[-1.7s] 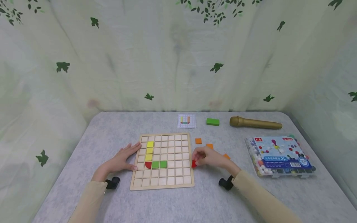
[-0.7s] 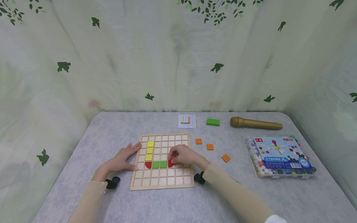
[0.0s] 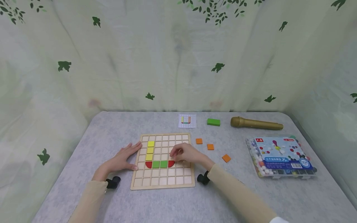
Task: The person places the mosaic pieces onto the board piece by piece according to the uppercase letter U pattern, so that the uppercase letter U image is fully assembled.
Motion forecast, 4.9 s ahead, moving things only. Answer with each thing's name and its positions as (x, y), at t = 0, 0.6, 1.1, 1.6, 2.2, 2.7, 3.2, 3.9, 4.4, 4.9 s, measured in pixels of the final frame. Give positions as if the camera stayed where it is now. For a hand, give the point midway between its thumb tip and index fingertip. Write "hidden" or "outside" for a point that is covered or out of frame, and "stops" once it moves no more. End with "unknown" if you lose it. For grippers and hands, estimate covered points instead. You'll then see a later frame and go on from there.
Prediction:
orange square tile: (210, 147) (210, 147) (210, 147) (210, 147) (204, 148) (184, 151) (172, 156) stops
right hand: (167, 158) (196, 141) (206, 142) (205, 147) (198, 146) (179, 149) (167, 154) (169, 152) (191, 147) (214, 148)

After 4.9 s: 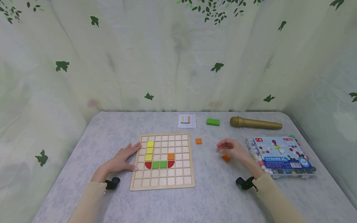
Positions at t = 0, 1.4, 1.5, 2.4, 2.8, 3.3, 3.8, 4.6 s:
orange square tile: (226, 158) (217, 158) (214, 156) (182, 146) (173, 148) stops
right hand: (213, 148) (211, 154) (208, 153) (177, 144) (168, 145) (166, 147) (170, 144) (193, 134)

